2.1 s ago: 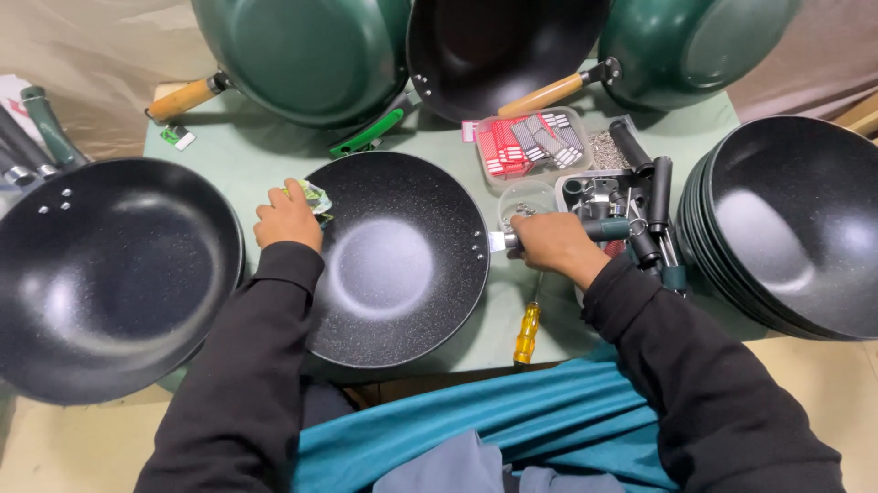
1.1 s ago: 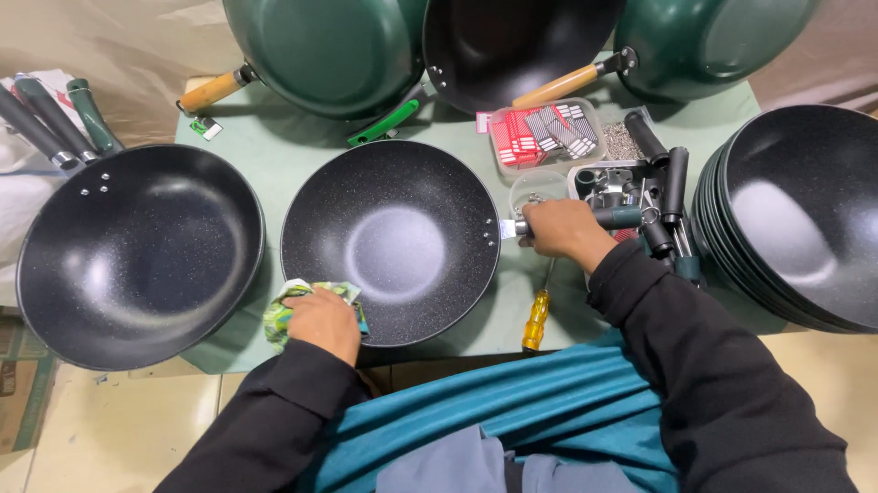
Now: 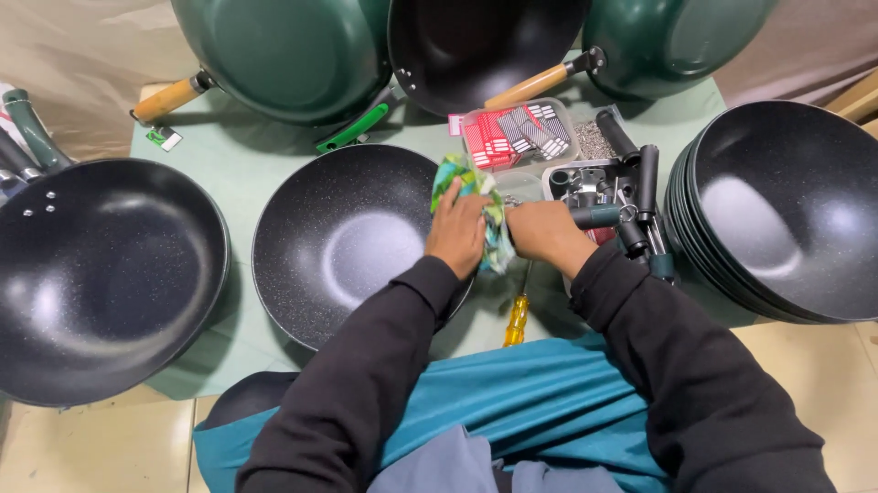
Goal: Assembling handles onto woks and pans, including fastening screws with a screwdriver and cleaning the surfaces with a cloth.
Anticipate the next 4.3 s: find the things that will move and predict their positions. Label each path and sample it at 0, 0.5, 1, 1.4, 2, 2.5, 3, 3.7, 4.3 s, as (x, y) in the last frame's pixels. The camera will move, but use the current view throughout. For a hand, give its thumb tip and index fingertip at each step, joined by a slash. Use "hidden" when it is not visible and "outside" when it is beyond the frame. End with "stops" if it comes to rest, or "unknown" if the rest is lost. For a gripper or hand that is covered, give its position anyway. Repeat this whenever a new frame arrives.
green patterned cleaning cloth: (471, 205) (399, 148) (299, 172) (276, 241) (415, 278) (381, 208) (340, 292) (434, 206) (341, 242)
left hand: (483, 218)/(489, 204) (420, 163)/(411, 145) (286, 179)/(284, 176) (277, 232)/(276, 248) (410, 291)/(421, 277) (385, 214)/(388, 214) (338, 286)/(342, 293) (427, 227)/(435, 208) (351, 248)/(356, 243)
right hand: (524, 231)/(521, 228) (513, 240)/(508, 221) (518, 241)/(508, 220) (516, 243)/(509, 222) (514, 240)/(508, 222) (519, 237)/(508, 217) (516, 239)/(508, 219) (520, 237)/(507, 220) (549, 245)/(548, 221)

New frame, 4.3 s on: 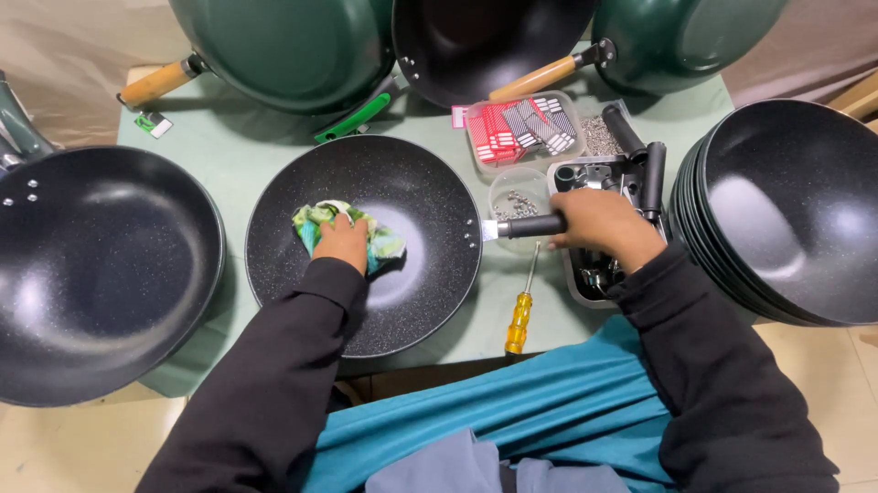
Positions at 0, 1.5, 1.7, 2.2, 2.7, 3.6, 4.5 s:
green patterned cleaning cloth: (343, 233) (454, 199) (459, 222) (471, 236) (481, 220) (497, 218) (559, 211)
left hand: (354, 239)/(358, 234) (489, 219)/(484, 214) (486, 235)/(485, 227) (477, 255)/(481, 231) (515, 248)/(523, 187) (536, 228)/(553, 201) (619, 219)/(621, 189)
right hand: (558, 241)/(557, 217) (587, 236)/(592, 212) (585, 238)/(590, 212) (584, 231)/(588, 206) (591, 185)/(601, 200) (608, 159)/(581, 198) (633, 145)/(595, 177)

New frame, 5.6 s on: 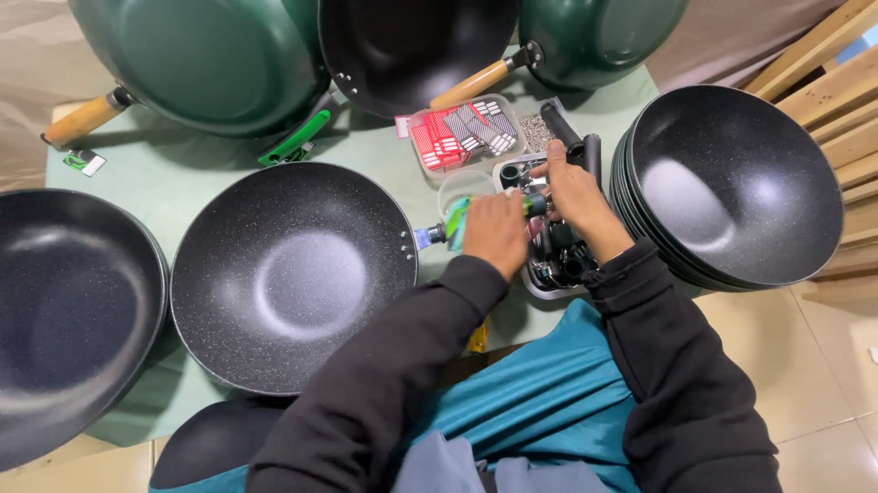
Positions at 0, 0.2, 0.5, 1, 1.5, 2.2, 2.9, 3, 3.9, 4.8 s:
green patterned cleaning cloth: (466, 216) (492, 211) (467, 215) (427, 227) (459, 216) (420, 226) (456, 217) (480, 209) stops
left hand: (518, 211)/(519, 188) (550, 203)/(552, 180) (519, 214)/(523, 185) (443, 251)/(443, 216) (510, 216)/(511, 191) (462, 238)/(458, 207) (512, 219)/(515, 189) (540, 211)/(544, 181) (533, 216)/(531, 187) (551, 202)/(550, 189)
right hand: (558, 144)/(534, 174) (557, 139)/(527, 170) (558, 144)/(533, 171) (555, 145)/(534, 173) (548, 146)/(532, 173) (546, 150)/(527, 177) (553, 145)/(534, 171) (553, 140)/(526, 168) (587, 133)/(554, 154) (585, 138)/(571, 139)

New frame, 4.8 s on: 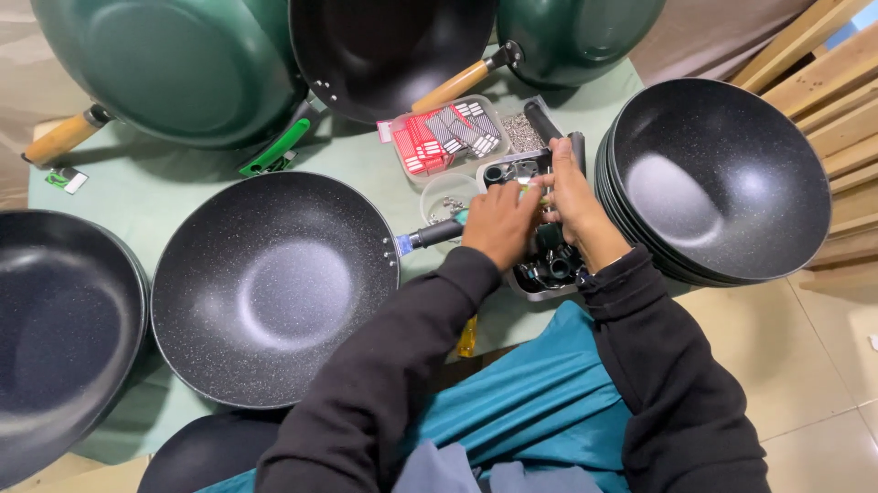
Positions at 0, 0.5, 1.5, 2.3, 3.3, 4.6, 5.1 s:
green wok with speckled black interior and black-green handle: (276, 289) (278, 288) (274, 295) (295, 263) (307, 253) stops
green patterned cleaning cloth: (465, 216) (422, 229) (394, 305) (328, 365) (224, 280) (346, 206) (388, 296)
left hand: (535, 206)/(534, 193) (441, 242)/(434, 219) (393, 338)/(403, 315) (297, 387)/(322, 384) (214, 307)/(217, 281) (347, 226)/(334, 210) (370, 316)/(374, 310)
right hand: (567, 140)/(556, 141) (555, 147)/(551, 146) (451, 254)/(445, 227) (475, 254)/(470, 230) (484, 246)/(479, 220) (482, 244)/(488, 224) (486, 257)/(481, 231)

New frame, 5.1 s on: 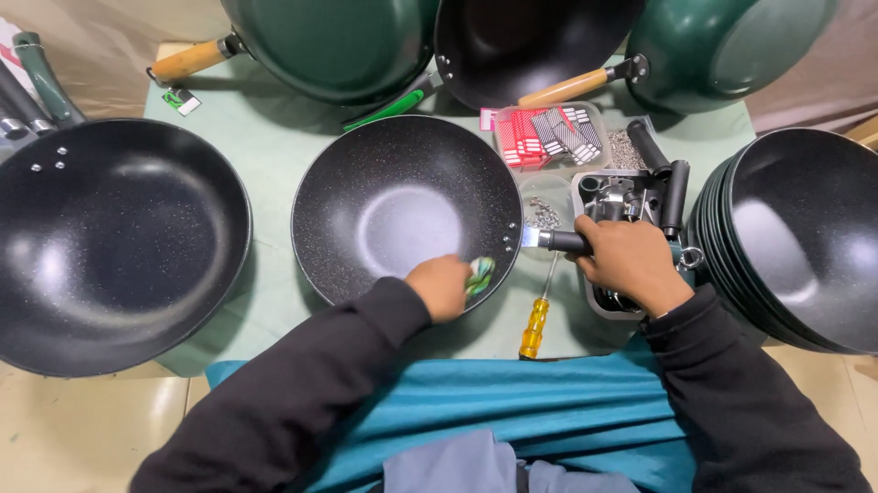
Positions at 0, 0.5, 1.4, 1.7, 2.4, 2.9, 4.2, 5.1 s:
green wok with speckled black interior and black-green handle: (407, 219) (398, 221) (405, 207) (419, 194) (426, 126) (430, 182) (437, 208) (427, 202)
green patterned cleaning cloth: (477, 275) (348, 247) (403, 221) (383, 132) (295, 112) (482, 217) (390, 174) (477, 152)
left hand: (458, 290)/(459, 286) (338, 236)/(335, 242) (395, 221)/(391, 204) (370, 149)/(369, 114) (298, 142)/(258, 106) (466, 233)/(487, 205) (395, 206)/(372, 177) (518, 150)/(520, 138)
right hand: (588, 258)/(586, 232) (566, 254)/(577, 237) (580, 223)/(583, 214) (579, 228)/(589, 216) (560, 256)/(569, 249) (562, 274)/(565, 271) (566, 276)/(567, 254) (572, 269)/(570, 241)

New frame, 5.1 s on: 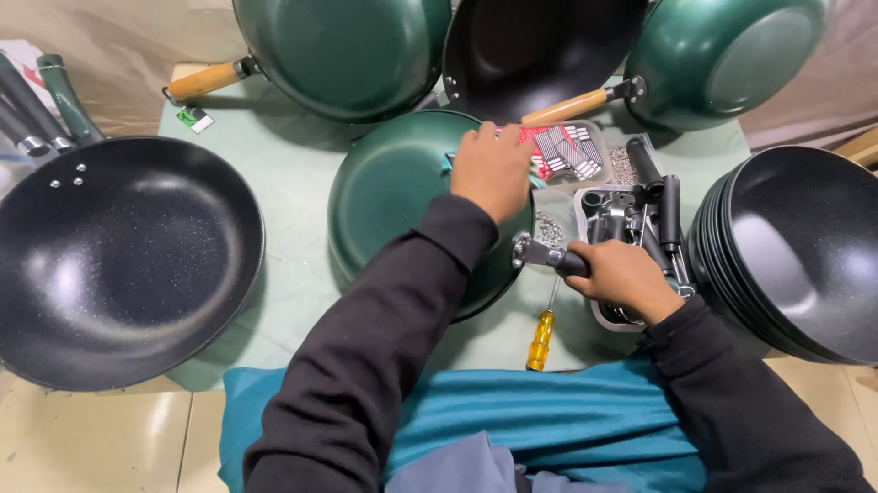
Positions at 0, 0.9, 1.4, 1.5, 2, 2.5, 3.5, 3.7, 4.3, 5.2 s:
green wok with speckled black interior and black-green handle: (431, 216) (427, 235) (426, 232) (427, 232) (430, 225) (432, 220) (423, 235) (422, 238) (422, 243) (429, 229)
green patterned cleaning cloth: (480, 167) (338, 174) (317, 236) (320, 247) (400, 269) (477, 251) (464, 140) (436, 129) (333, 181) (439, 265)
left hand: (519, 165)/(522, 154) (332, 180)/(330, 181) (327, 243)/(312, 249) (334, 252)/(315, 260) (441, 301)/(390, 264) (495, 274)/(508, 243) (470, 131)/(466, 133) (424, 129)/(425, 129) (324, 185)/(320, 190) (461, 311)/(434, 257)
right hand: (574, 281)/(572, 254) (553, 283)/(570, 272) (551, 281)/(563, 267) (551, 281)/(562, 265) (551, 280)/(562, 264) (553, 280)/(566, 260) (556, 281)/(570, 268) (554, 284)/(567, 268) stops

